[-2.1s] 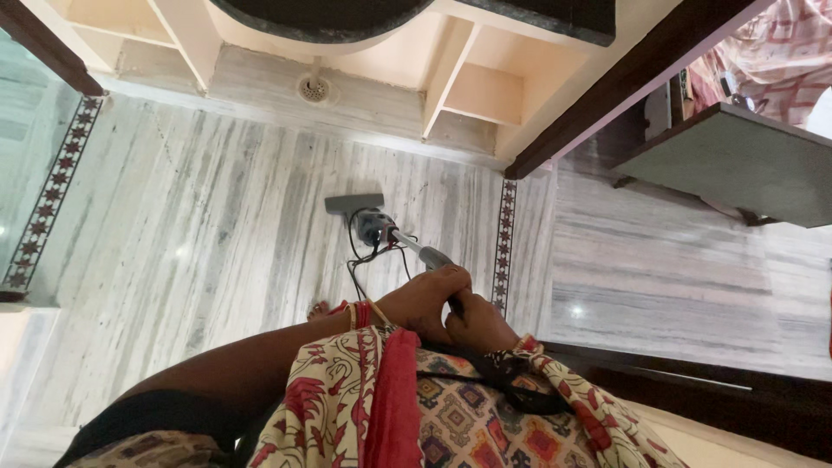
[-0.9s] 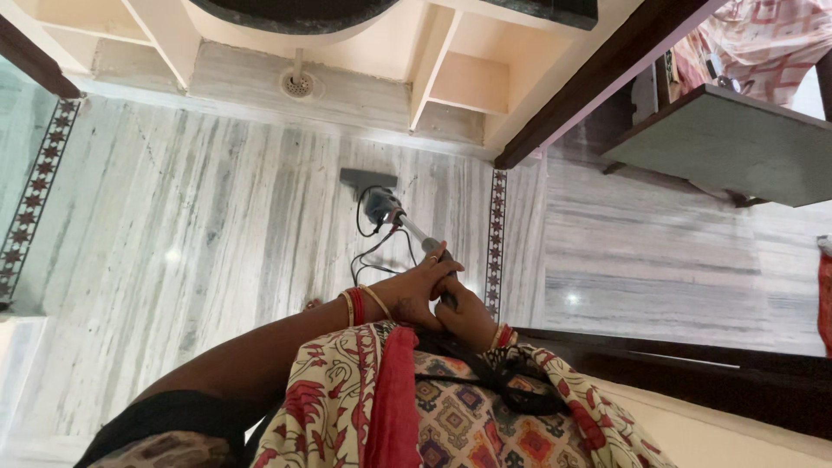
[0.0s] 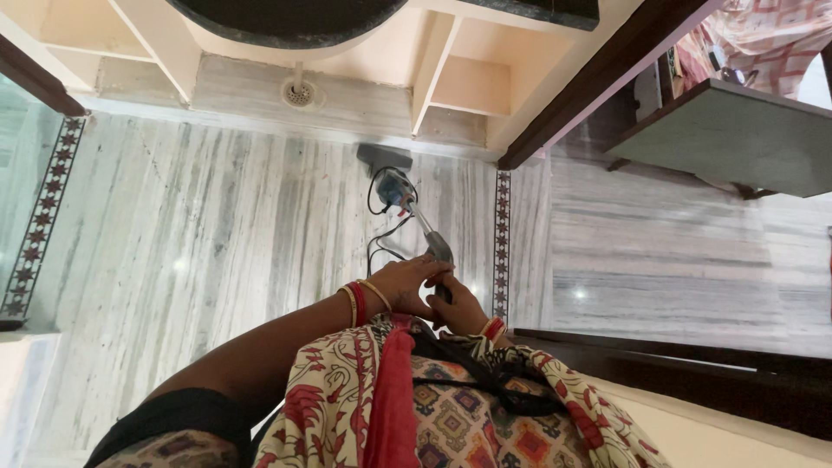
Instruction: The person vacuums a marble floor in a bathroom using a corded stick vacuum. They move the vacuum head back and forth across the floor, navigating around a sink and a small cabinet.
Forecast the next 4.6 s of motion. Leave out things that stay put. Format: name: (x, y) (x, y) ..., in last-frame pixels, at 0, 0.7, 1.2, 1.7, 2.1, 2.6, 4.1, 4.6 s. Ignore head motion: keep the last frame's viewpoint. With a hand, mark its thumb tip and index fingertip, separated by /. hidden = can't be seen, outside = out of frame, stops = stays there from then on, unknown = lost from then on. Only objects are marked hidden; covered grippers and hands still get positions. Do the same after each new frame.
grey corded stick vacuum: (398, 194) (396, 240) (400, 200) (399, 230) (400, 195) (404, 211) (413, 230) (421, 202)
left hand: (438, 325)/(450, 265) (466, 315)/(476, 260) (428, 329)/(447, 283) (446, 330)/(460, 274) (440, 312)/(450, 251) (438, 302)/(451, 238) (452, 333)/(468, 262) (447, 326)/(458, 261)
right hand: (430, 297)/(428, 286) (456, 290)/(447, 278) (427, 318)/(425, 299) (440, 311)/(435, 297) (427, 286)/(424, 278) (426, 275)/(420, 260) (442, 304)/(434, 286) (430, 308)/(427, 284)

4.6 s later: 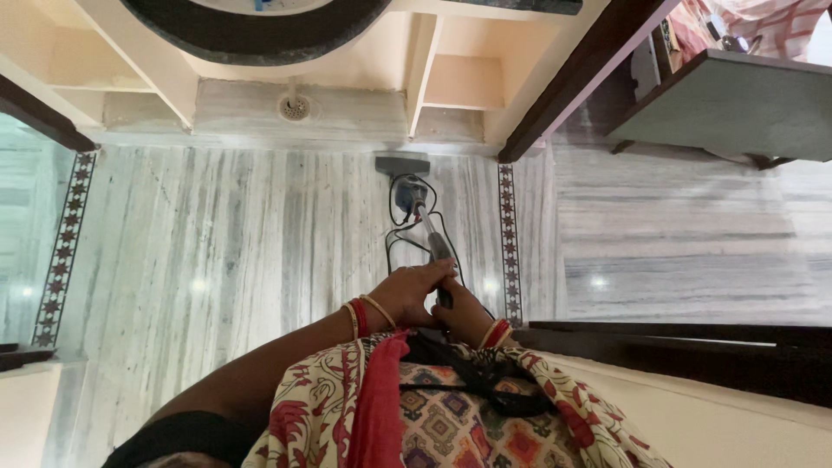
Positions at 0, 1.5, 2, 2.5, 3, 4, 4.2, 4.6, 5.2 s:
grey corded stick vacuum: (413, 200) (422, 230) (444, 237) (417, 202) (423, 213) (480, 269) (480, 258) (483, 241) (490, 211)
left hand: (448, 324)/(455, 257) (471, 306)/(470, 259) (458, 271)/(458, 231) (444, 276)/(451, 220) (447, 322)/(456, 265) (462, 364)/(490, 308) (452, 364)/(478, 307) (474, 365)/(496, 316) (503, 333)/(512, 279)
right hand: (432, 306)/(428, 282) (451, 281)/(442, 270) (438, 249)/(432, 243) (434, 246)/(427, 238) (435, 302)/(428, 283) (460, 338)/(455, 318) (453, 337)/(451, 318) (474, 355)/(473, 323) (492, 311)/(490, 290)

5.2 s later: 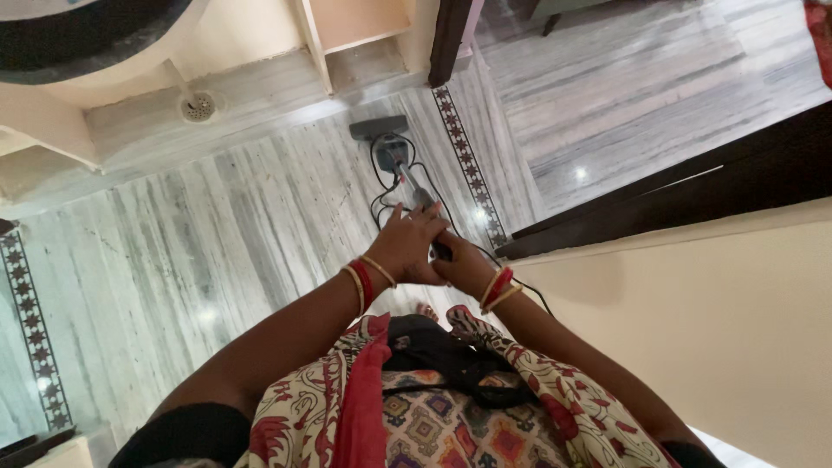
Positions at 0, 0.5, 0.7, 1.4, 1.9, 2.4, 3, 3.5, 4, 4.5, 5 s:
grey corded stick vacuum: (395, 160) (395, 181) (385, 165) (411, 224) (399, 229) (395, 190) (394, 245) (354, 190) (325, 258) (291, 207) (318, 262)
left hand: (447, 284)/(443, 224) (475, 301)/(457, 243) (460, 275)/(446, 217) (492, 331)/(460, 281) (487, 323)/(464, 268) (452, 290)/(452, 246) (485, 364)/(475, 312) (430, 330)/(429, 286) (437, 365)/(423, 312) (397, 316)/(387, 271) (400, 357)/(382, 307)
right hand: (434, 264)/(429, 241) (462, 286)/(449, 264) (450, 257)/(445, 241) (481, 307)/(469, 294) (473, 285)/(457, 266) (441, 297)/(434, 266) (482, 337)/(468, 311) (423, 307)/(413, 290) (419, 335)/(415, 319) (377, 298)/(375, 286) (382, 328)/(375, 306)

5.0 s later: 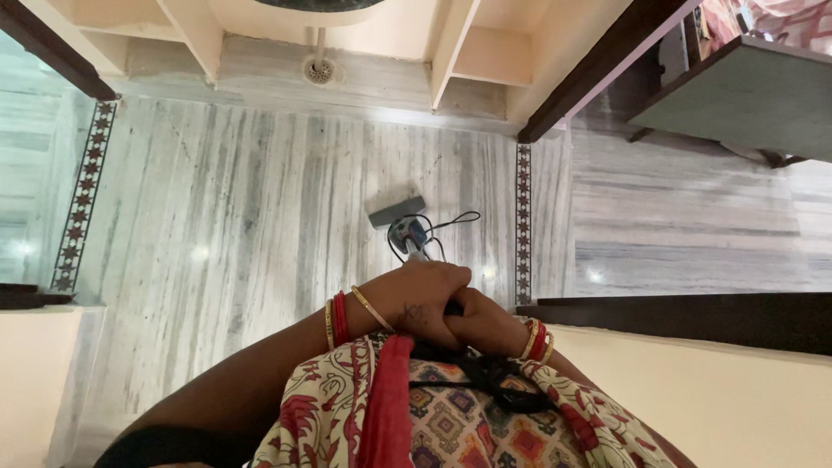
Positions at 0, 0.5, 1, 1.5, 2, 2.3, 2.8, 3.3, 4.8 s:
grey corded stick vacuum: (410, 238) (392, 196) (399, 223) (385, 177) (397, 216) (388, 188) (386, 199) (388, 188) (373, 195)
left hand: (459, 348)/(453, 300) (439, 319)/(433, 274) (435, 333)/(428, 292) (411, 294)/(413, 248) (420, 320)/(423, 272) (407, 308)/(416, 254) (415, 311)/(416, 278) (409, 315)/(425, 271) (435, 312)/(426, 231)
right hand: (435, 320)/(429, 300) (424, 298)/(418, 288) (423, 312)/(410, 290) (400, 280)/(391, 256) (407, 299)/(396, 265) (403, 291)/(397, 264) (412, 298)/(405, 268) (407, 302)/(403, 274) (426, 291)/(416, 274)

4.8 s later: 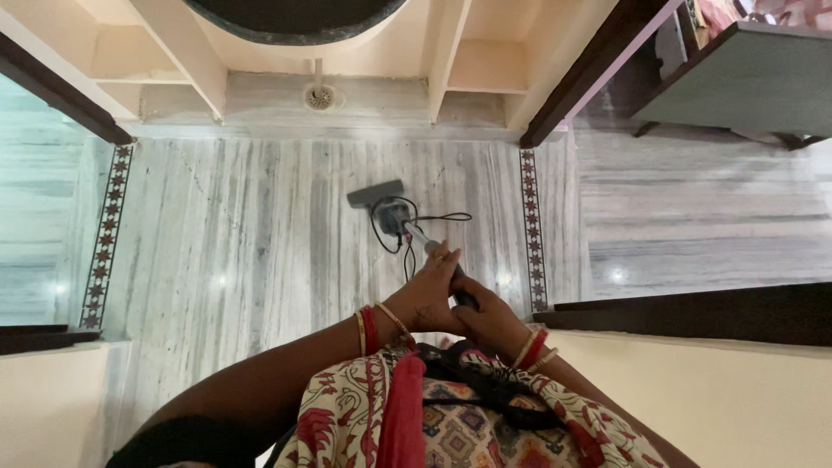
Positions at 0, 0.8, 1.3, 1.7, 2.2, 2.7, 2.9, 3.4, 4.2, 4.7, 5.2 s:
grey corded stick vacuum: (398, 220) (439, 198) (448, 236) (455, 218) (474, 240) (474, 229) (483, 214) (474, 197) (478, 217) (484, 205) (485, 228)
left hand: (469, 333)/(451, 251) (459, 341)/(480, 283) (502, 367)/(509, 289) (494, 343)/(495, 286) (498, 358)/(497, 282) (491, 308)/(480, 251) (469, 291)/(454, 236) (465, 279)/(452, 227) (514, 323)/(547, 270) (509, 329)/(545, 279) (503, 354)/(553, 320)
right hand: (458, 313)/(446, 296) (450, 311)/(449, 286) (483, 327)/(477, 313) (475, 312)/(468, 305) (500, 366)/(493, 353) (509, 290)/(502, 273) (556, 247)/(553, 232) (528, 260)/(526, 235) (486, 298)/(481, 279) (491, 307)/(484, 281) (495, 351)/(539, 327)

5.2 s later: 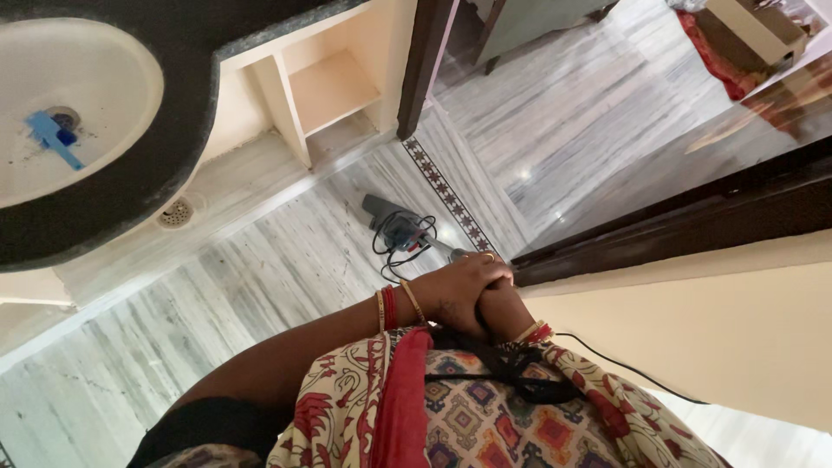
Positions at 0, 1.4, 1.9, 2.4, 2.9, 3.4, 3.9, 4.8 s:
grey corded stick vacuum: (408, 234) (464, 188) (463, 201) (465, 204) (479, 188) (509, 249) (495, 262) (476, 251)
left hand: (486, 340)/(510, 284) (474, 322)/(495, 259) (485, 332)/(507, 274) (485, 344)/(507, 278) (483, 322)/(513, 271) (564, 384)/(593, 327) (569, 413)/(580, 345) (552, 411)/(520, 318)
right hand: (480, 334)/(504, 290) (460, 295)/(459, 283) (462, 310)/(460, 296) (467, 305)/(464, 287) (462, 285)/(465, 263) (533, 340)/(523, 325) (560, 374)/(554, 360) (522, 325)/(510, 332)

